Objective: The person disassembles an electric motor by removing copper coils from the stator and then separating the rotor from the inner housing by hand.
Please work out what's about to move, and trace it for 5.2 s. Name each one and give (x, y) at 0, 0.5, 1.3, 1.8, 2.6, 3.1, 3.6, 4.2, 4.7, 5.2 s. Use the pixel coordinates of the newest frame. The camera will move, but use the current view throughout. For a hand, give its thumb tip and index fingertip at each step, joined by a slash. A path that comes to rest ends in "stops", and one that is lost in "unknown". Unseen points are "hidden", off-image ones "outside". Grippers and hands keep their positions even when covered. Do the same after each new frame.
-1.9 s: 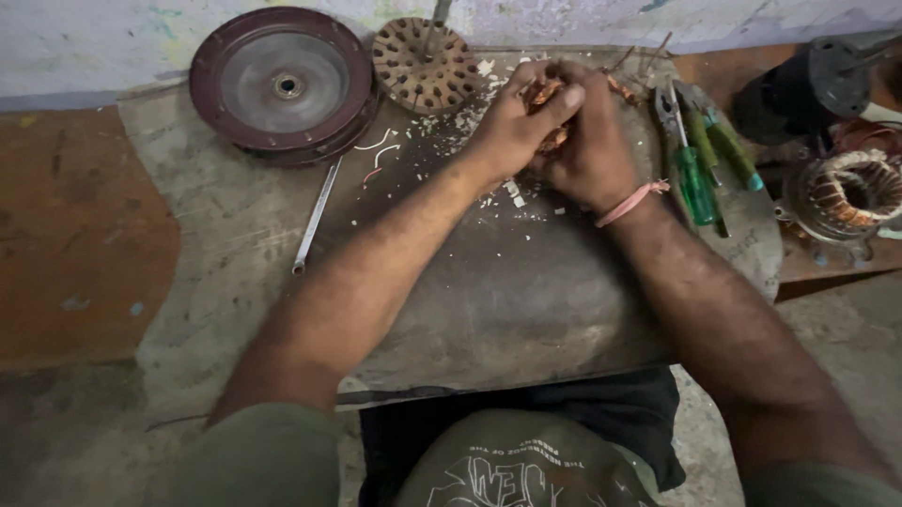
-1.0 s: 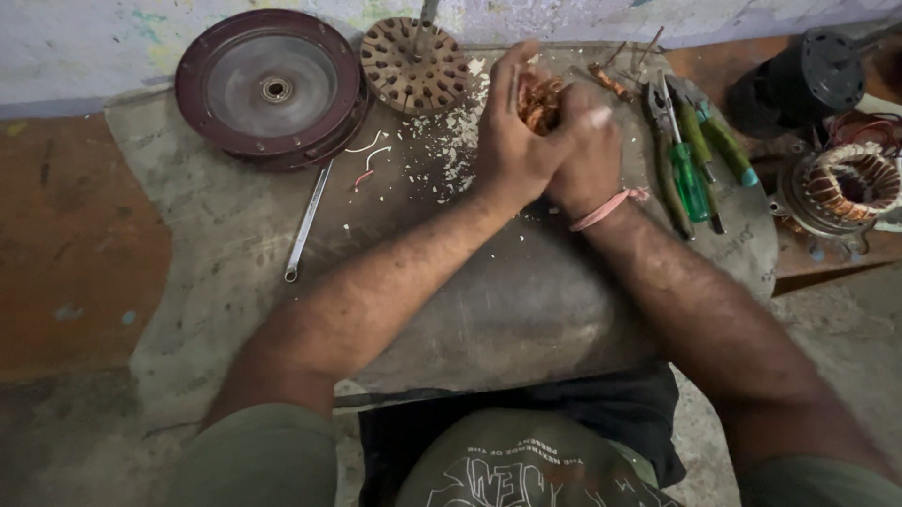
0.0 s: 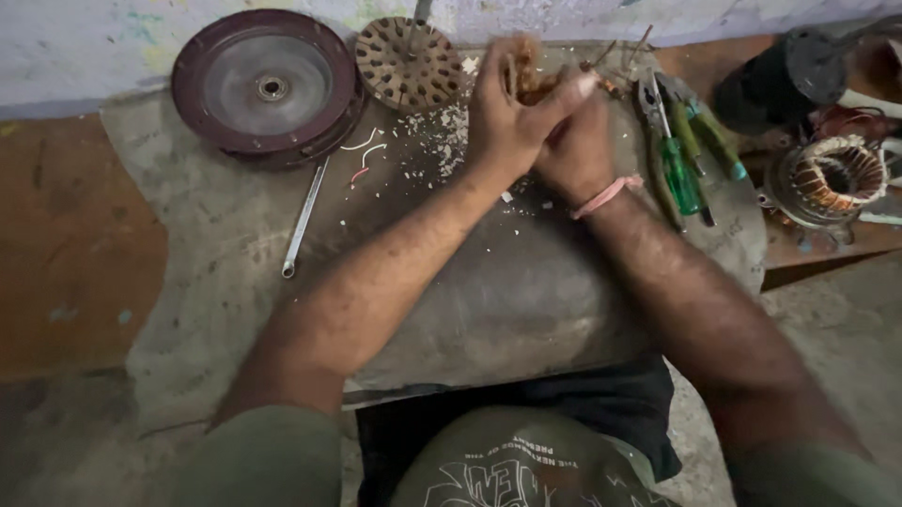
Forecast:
bundle of copper coils: (533, 79) (505, 83) (476, 80) (477, 99) (489, 129) (500, 154) stops
small copper wire piece: (610, 86) (608, 69) (553, 148) (541, 170) (578, 54) (574, 64) (536, 133) (535, 102) (550, 91) (547, 89)
left hand: (581, 85)/(546, 68) (523, 60)/(511, 54) (510, 65)/(491, 35) (506, 112)/(494, 67) (562, 114)/(547, 40) (503, 88)/(515, 31) (490, 85)/(503, 49) (518, 97)/(527, 75) (506, 80)/(509, 64) (536, 105)/(535, 82)
right hand: (522, 116)/(543, 88) (581, 90)/(615, 11) (559, 177)/(545, 135) (564, 186)/(540, 146) (580, 70)/(568, 61) (566, 78)/(567, 86) (516, 144)/(510, 122) (525, 125)/(540, 81) (540, 112)/(554, 55) (548, 106)/(568, 84)

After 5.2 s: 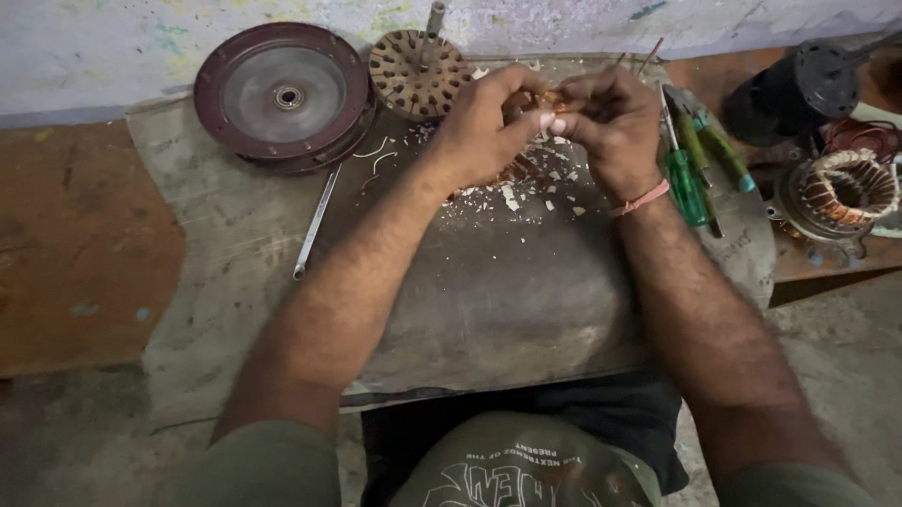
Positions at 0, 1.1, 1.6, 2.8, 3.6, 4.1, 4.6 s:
small copper wire piece: (552, 100) (546, 105) (540, 109) (542, 113) (557, 117) (519, 125) (525, 122)
left hand: (542, 115)/(541, 92) (522, 114)/(538, 91) (523, 113)/(533, 104) (513, 115)/(529, 100) (527, 113)/(551, 91) (500, 69)/(506, 55) (474, 78)/(501, 40)
right hand: (553, 116)/(574, 95) (556, 111)/(558, 101) (556, 109)/(566, 120) (566, 94)/(554, 103) (571, 91)/(572, 137) (532, 126)/(540, 120) (491, 165)/(500, 155)

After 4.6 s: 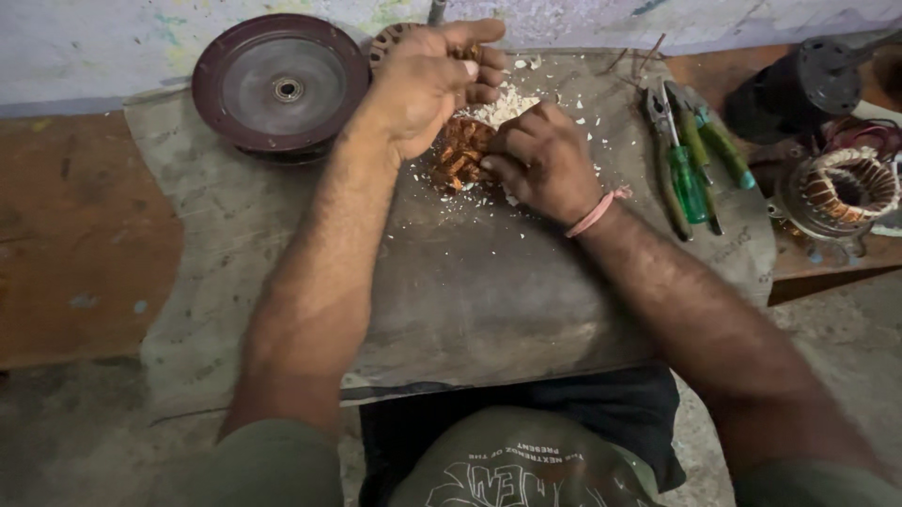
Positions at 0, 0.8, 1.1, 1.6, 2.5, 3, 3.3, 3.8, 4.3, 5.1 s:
small copper wire piece: (524, 117) (534, 112) (547, 99) (534, 92) (538, 95) (546, 99) (550, 100) (541, 84) (548, 108) (485, 111)
left hand: (472, 72)/(500, 35) (520, 106)/(558, 27) (529, 113)/(546, 68) (528, 108)/(535, 85) (542, 110)/(540, 92) (541, 109)/(547, 87) (549, 112)/(537, 102) (530, 78)/(523, 93) (543, 107)/(533, 129) (472, 108)/(480, 97)
right hand: (490, 160)/(498, 150) (526, 117)/(543, 83) (545, 103)/(568, 82) (544, 107)/(553, 89) (555, 108)/(550, 91) (559, 104)/(558, 98) (563, 99)/(569, 112) (559, 106)/(568, 86) (554, 108)/(552, 98) (531, 162)/(526, 136)

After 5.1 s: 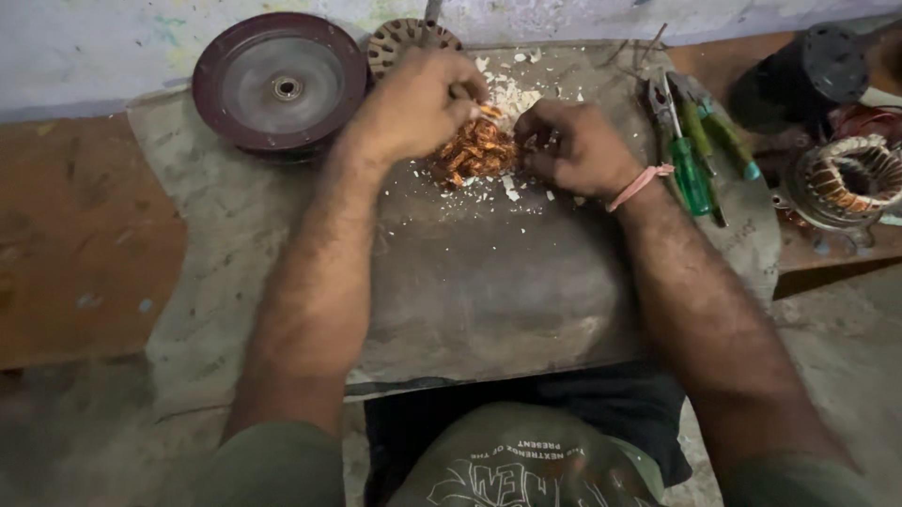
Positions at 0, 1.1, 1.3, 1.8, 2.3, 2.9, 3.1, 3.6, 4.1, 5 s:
small copper wire piece: (482, 110) (536, 86) (523, 76) (522, 92) (524, 97) (539, 107) (541, 94) (532, 104) (542, 101) (537, 109)
left hand: (469, 107)/(477, 96) (537, 108)/(520, 105) (523, 96)/(511, 95) (511, 103)/(519, 92) (531, 122)/(526, 89) (527, 110)/(531, 112) (525, 94)/(520, 95) (526, 107)/(525, 115) (533, 105)/(543, 88) (527, 107)/(515, 117)
right hand: (529, 160)/(524, 135) (556, 110)/(553, 115) (524, 137)/(536, 115) (537, 118)/(541, 108) (540, 107)/(542, 102) (553, 102)/(558, 98) (556, 90)/(566, 78) (539, 111)/(543, 98) (556, 91)/(554, 108) (550, 98)/(557, 114)

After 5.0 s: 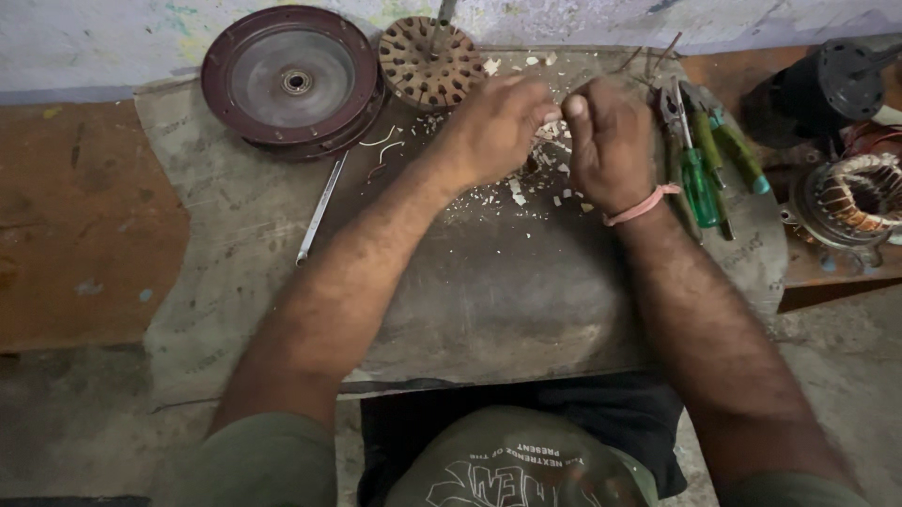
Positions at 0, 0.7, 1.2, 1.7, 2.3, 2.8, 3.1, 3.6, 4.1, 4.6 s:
bundle of copper coils: (511, 168) (511, 168) (511, 168) (467, 160) (458, 174) (395, 198) (362, 196) (320, 195) stops
small copper wire piece: (558, 110) (525, 115) hidden hidden hidden hidden hidden hidden hidden hidden
black motor end cover with bearing: (777, 110) (777, 110) (777, 110) (777, 110) (777, 110) (777, 110) (777, 110) (777, 110) (772, 105) (719, 61)
black motor housing with rotor and shaft: (841, 82) (841, 82) (841, 82) (841, 82) (841, 82) (841, 82) (841, 82) (823, 67) (809, 55) (798, 45)
left hand: (547, 107)/(534, 117) (458, 2)/(462, 12) (495, 34)/(494, 37) (483, 13)/(479, 25) (480, 16)/(473, 20) (397, 18)/outside (331, 119)/(320, 60) (520, 50)/(520, 42) (517, 45)/(516, 42) (533, 88)/(529, 77)
right hand: (573, 98)/(579, 115) (538, 124)/(547, 117) (516, 138)/(515, 123) (436, 199)/(470, 120) (448, 169)/(458, 140) (389, 207)/(386, 175) (306, 236)/(280, 213) (724, 68)/(772, 18) (783, 126)/(767, 78) (728, 63)/(745, 45)

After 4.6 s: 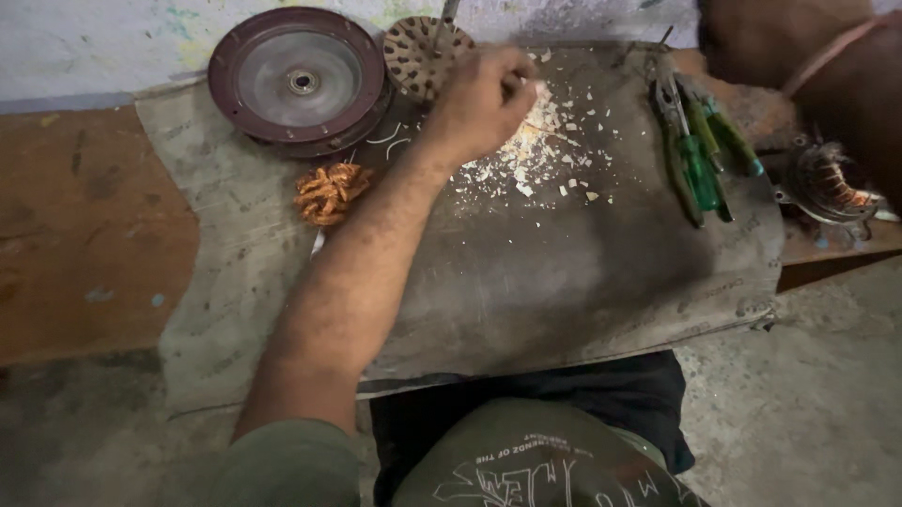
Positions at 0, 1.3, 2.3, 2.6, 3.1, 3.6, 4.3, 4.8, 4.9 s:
black motor end cover with bearing: (722, 42) (555, 59) (567, 21) (528, 3) (547, 37) (544, 57) (570, 120) (572, 156) (557, 156)
black motor housing with rotor and shaft: (782, 35) (614, 15) outside outside (696, 24) (678, 26) (686, 17) outside outside
left hand: (536, 88)/(531, 78) (552, 121)/outside (565, 82)/(524, 19) (488, 25)/(515, 9) (477, 19)/(543, 23) (489, 23)/(546, 38) (574, 65)/(573, 122) (582, 114)/(548, 122) (564, 108)/(534, 111)
right hand: (713, 60)/(728, 43) (619, 51)/(586, 10) (637, 17)/(609, 32) outside outside/(695, 23) (670, 25)/(687, 13) (638, 62)/(667, 25) (691, 8)/outside (674, 15)/outside

